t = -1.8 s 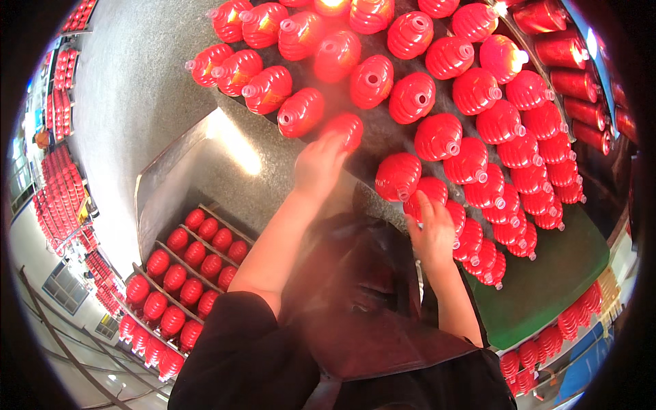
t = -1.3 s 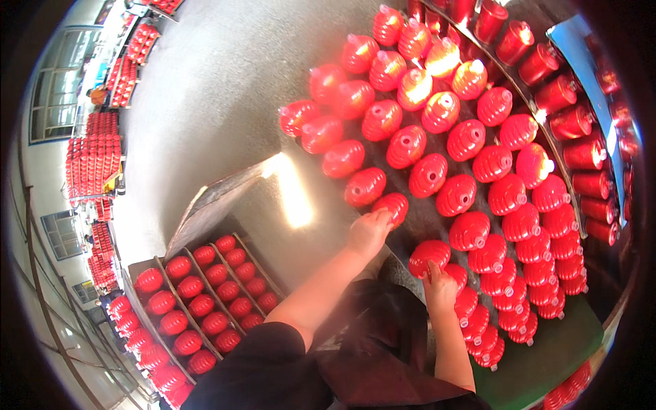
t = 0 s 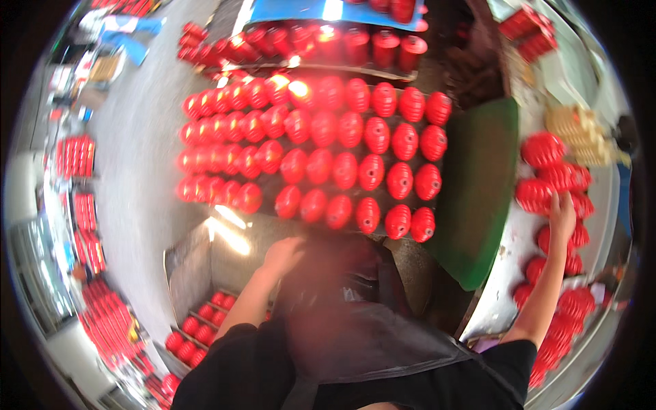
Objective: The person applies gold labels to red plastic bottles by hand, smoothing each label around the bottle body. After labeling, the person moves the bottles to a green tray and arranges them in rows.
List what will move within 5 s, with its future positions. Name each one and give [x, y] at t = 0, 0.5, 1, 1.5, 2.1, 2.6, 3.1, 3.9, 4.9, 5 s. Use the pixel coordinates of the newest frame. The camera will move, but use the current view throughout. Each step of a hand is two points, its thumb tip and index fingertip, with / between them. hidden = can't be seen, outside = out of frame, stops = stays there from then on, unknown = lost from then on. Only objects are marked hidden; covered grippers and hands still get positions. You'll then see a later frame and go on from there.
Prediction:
red ribbed plastic bottle: [535, 195] [295, 213] [264, 198] [268, 194] stops
left hand: [301, 255]/[300, 243] [273, 259]/[272, 248] [245, 290]/[244, 284] [251, 244]/[249, 235] [281, 219]/[279, 206] [329, 219]/[330, 208] [341, 219]/[340, 210] [363, 229]/[367, 214] [380, 227]/[385, 217] [370, 224]/[373, 214]
right hand: [556, 191]/[558, 197] [319, 224]/[323, 212] [267, 206]/[269, 200] [276, 205]/[278, 191] [321, 256]/[320, 243] [335, 244]/[334, 239] [364, 224]/[373, 218] [424, 227]/[433, 222] [418, 228]/[430, 217] [413, 227]/[423, 216]

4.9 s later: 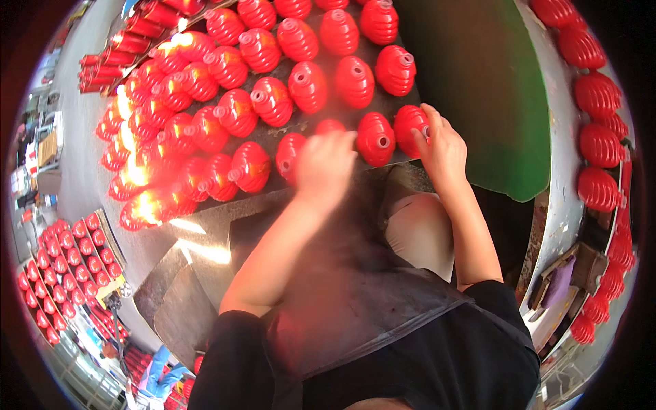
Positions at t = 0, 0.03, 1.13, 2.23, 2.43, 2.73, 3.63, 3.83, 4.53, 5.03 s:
red ribbed plastic bottle: [292, 158] [292, 158] [292, 158] [283, 155] [276, 159] [266, 173] stops
red ribbed plastic bottle: [330, 138] [332, 144] [333, 146] [322, 147] [314, 149] [298, 156] stops
left hand: [349, 155]/[348, 134] [332, 156]/[328, 137] [278, 102]/[268, 88] [301, 166]/[297, 161] [295, 169]/[284, 151] [253, 174]/[241, 163] [267, 172]/[257, 164] [226, 174]/[210, 168] [234, 173]/[226, 168] [209, 174]/[194, 171]
right hand: [409, 135]/[419, 112] [400, 136]/[408, 112] [312, 87]/[315, 71] [339, 156]/[337, 142] [335, 149]/[335, 130] [247, 120]/[246, 101] [233, 113]/[237, 95] [243, 160]/[248, 141] [268, 172]/[267, 162] [264, 170]/[263, 158]

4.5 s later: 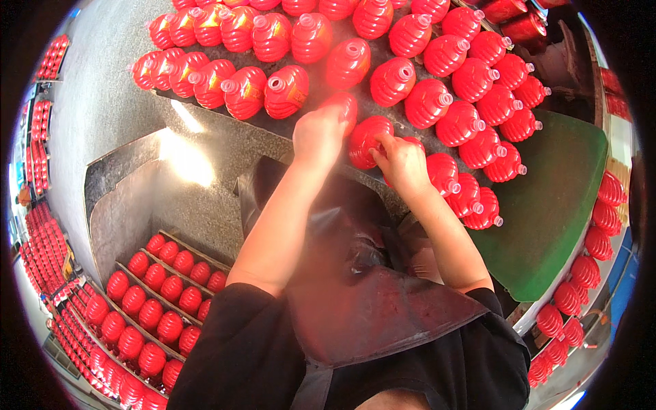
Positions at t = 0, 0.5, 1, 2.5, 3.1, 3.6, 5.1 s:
red ribbed plastic bottle: [409, 154] [409, 154] [409, 154] [409, 154] [408, 163] [406, 162] [403, 167]
left hand: [343, 124]/[338, 113] [324, 105]/[312, 88] [290, 92]/[281, 82] [288, 94]/[282, 85] [351, 126]/[348, 106] [372, 137]/[373, 120] [308, 207]/[304, 197]
right hand: [374, 152]/[381, 143] [375, 148]/[382, 137] [374, 146]/[381, 133] [387, 198]/[390, 176] [402, 170]/[415, 163] [403, 165]/[414, 162] [428, 169]/[429, 152]

